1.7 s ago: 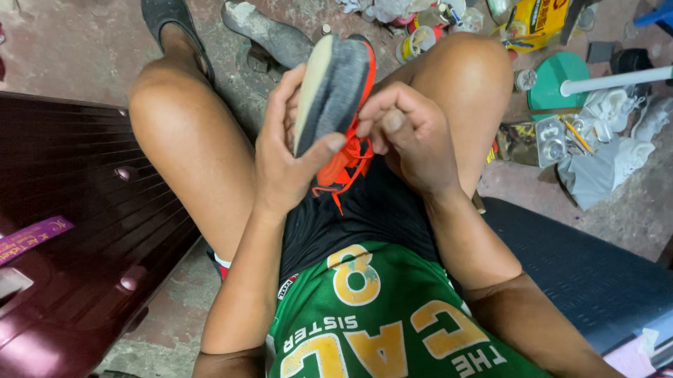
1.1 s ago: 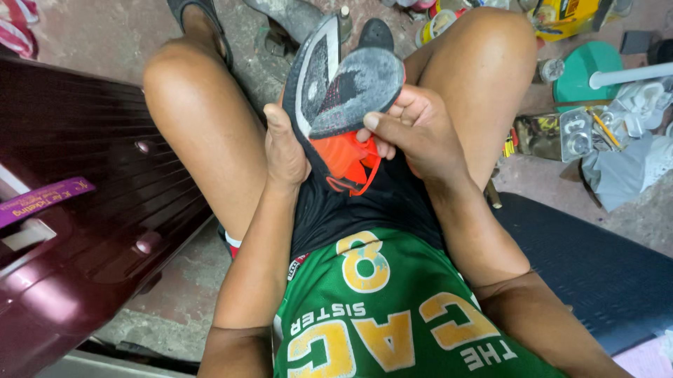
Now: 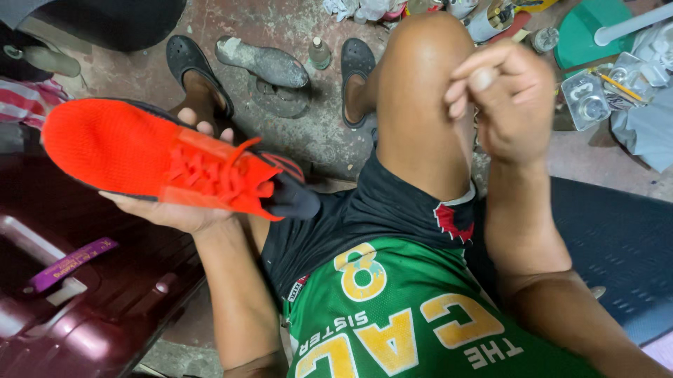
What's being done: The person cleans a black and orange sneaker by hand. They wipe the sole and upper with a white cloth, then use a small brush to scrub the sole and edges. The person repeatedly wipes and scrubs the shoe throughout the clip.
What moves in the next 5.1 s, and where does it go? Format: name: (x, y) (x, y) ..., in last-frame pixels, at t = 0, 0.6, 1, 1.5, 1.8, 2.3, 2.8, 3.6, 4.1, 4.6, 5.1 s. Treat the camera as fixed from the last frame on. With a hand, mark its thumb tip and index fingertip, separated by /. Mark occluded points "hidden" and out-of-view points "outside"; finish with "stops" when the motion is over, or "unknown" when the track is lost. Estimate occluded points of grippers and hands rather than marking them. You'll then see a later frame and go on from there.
black and orange sneaker: (173, 160) (168, 130) (182, 111) (185, 96) (186, 90) (204, 89) (217, 90) (220, 107) (225, 111) stops
metal shoe last on a stand: (263, 63) (263, 63) (250, 58) (202, 0) outside outside stops
left hand: (108, 198)/(157, 121) (91, 164)/(151, 88) (105, 135)/(163, 69) (145, 124)/(167, 71) (154, 113)/(158, 66) (207, 109)/(158, 75) (231, 110)/(170, 74) (206, 131)/(190, 90) (205, 132)/(192, 91) (188, 130)/(203, 93) (154, 143)/(191, 90)
right hand: (477, 73)/(462, 80) (267, 36)/outside (229, 73)/(228, 33) outside outside outside (222, 67)/(195, 33) (241, 90)/(209, 49) (246, 94)/(217, 50) (250, 101)/(224, 58) (256, 96)/(225, 56)

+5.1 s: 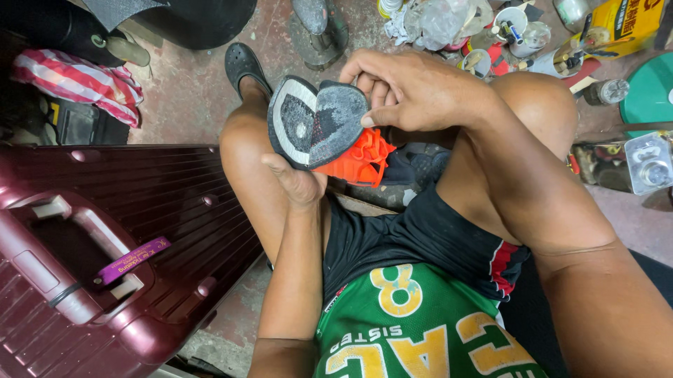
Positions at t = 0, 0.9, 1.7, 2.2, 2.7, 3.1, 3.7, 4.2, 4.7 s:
black and orange sneaker: (331, 134) (339, 153) (353, 153) (342, 157) (344, 151) (343, 146) (329, 144) (330, 154) (331, 153)
left hand: (260, 153)/(294, 105) (252, 142)/(298, 106) (293, 147)/(326, 109) (298, 150)/(325, 110) (303, 157)/(316, 110) (298, 171)/(314, 113) (259, 155)/(290, 114) (259, 149)/(299, 109) (258, 153)/(298, 114)
right hand: (368, 126)/(348, 85) (357, 135)/(342, 108) (367, 126)/(351, 97) (354, 120)/(354, 91) (379, 140)/(373, 104) (369, 138)/(355, 98) (360, 147)/(349, 104) (356, 153)/(321, 124) (358, 155)/(332, 124)

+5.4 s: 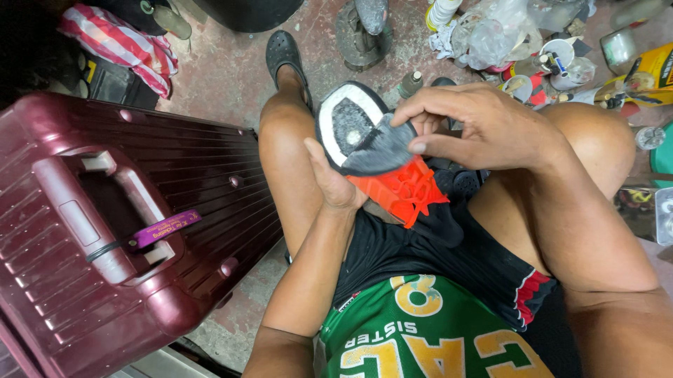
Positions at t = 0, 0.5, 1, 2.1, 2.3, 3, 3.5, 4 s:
black and orange sneaker: (384, 158) (378, 168) (376, 174) (506, 124) (526, 99) (403, 109) (381, 134) (385, 116)
small white cloth: hidden hidden hidden hidden hidden (448, 206) (466, 185) (485, 162)
left hand: (306, 140)/(351, 110) (317, 138)/(372, 115) (304, 154)/(383, 119) (432, 137)/(411, 102) (458, 107)/(433, 88) (369, 88)/(372, 95) (362, 123)/(359, 123) (368, 121)/(357, 116)
right hand: (414, 152)/(399, 121) (404, 134)/(379, 105) (554, 45)/(552, 28) (469, 192)/(469, 188) (446, 204)/(448, 203) (468, 189)/(471, 189) (445, 200)/(448, 199) (502, 147)/(497, 144)

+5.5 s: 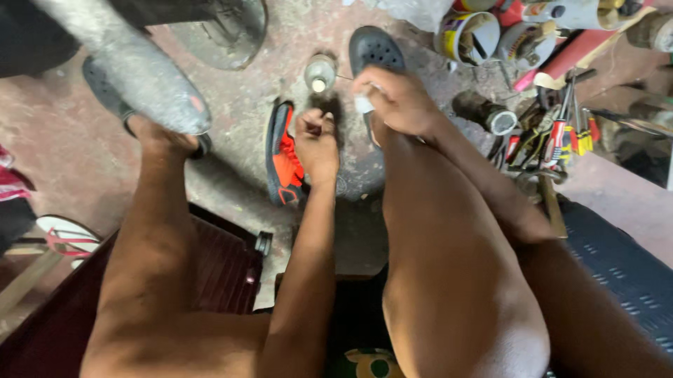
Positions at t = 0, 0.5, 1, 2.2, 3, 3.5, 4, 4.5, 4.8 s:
small white cloth: (364, 104) hidden hidden hidden (352, 91) (511, 130) (514, 148) (423, 112) (414, 102)
small clear glass bottle: (320, 72) hidden hidden (310, 72) (307, 81) (313, 78) (300, 75) stops
left hand: (331, 111)/(321, 107) (326, 43)/(305, 10) unknown
right hand: (358, 91)/(347, 80) (234, 112)/(208, 91) (217, 100)/(201, 78) (304, 95)/(298, 80) (329, 101)/(336, 86) (500, 122)/(507, 115) (535, 128)/(528, 121) (412, 110)/(421, 98) (408, 102)/(414, 94)

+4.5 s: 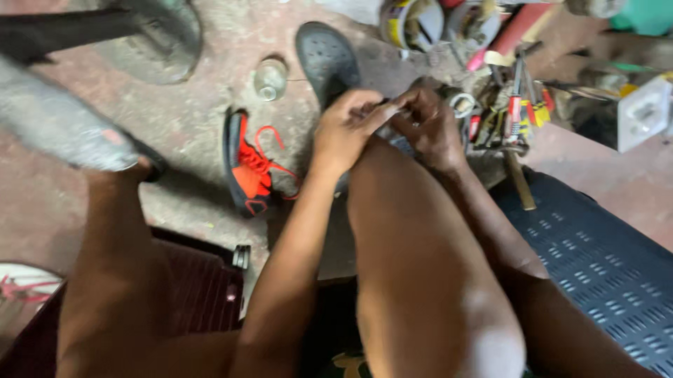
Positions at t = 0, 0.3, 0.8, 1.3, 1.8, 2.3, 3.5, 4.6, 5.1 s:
small white cloth: (397, 113) (387, 104) (371, 111) (368, 112) (354, 114) (352, 114) (281, 72) (358, 86) (439, 138)
small clear glass bottle: (270, 79) (270, 79) (270, 79) (270, 79) (270, 79) (265, 83) (275, 117) (236, 43) (239, 28)
left hand: (380, 112)/(375, 103) (376, 99)/(376, 91) (370, 105)/(360, 90) (329, 120)/(330, 114) (357, 112)/(346, 105) (279, 114)/(244, 91) (287, 108)/(270, 96) (262, 53)/(209, 16) (222, 116)/(206, 116)
right hand: (387, 112)/(395, 100) (382, 104)/(387, 96) (377, 90)/(367, 94) (370, 94)/(374, 96) (350, 102)/(354, 105) (342, 102)/(339, 103) (260, 56)/(261, 52) (353, 59)/(351, 60) (446, 112)/(436, 111)

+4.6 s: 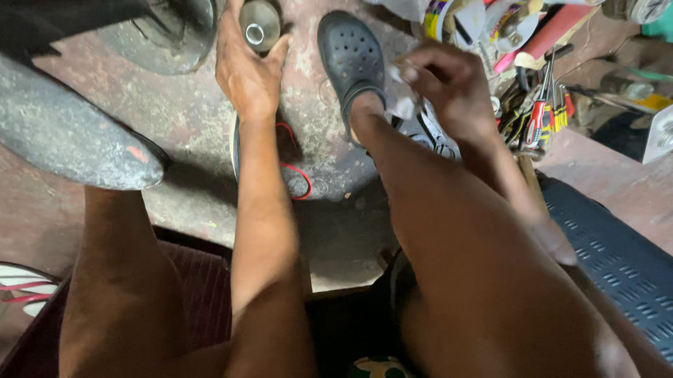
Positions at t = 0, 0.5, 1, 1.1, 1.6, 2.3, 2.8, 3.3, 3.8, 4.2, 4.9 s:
black and orange sneaker: (237, 152) (263, 161) (310, 266) (340, 374) outside outside outside outside outside outside outside
small white cloth: (401, 92) (479, 158) (580, 228) (604, 247) outside outside outside outside outside outside outside
small clear glass bottle: (259, 24) (263, 8) stops
left hand: (289, 41)/outside (237, 105)/(218, 102) (256, 197)/(262, 181) (259, 291)/(271, 252) outside outside outside outside outside outside outside
right hand: (399, 63)/(396, 63) (492, 132)/(481, 129) (611, 217)/(605, 210) (650, 242)/(646, 233) outside outside outside outside outside outside outside

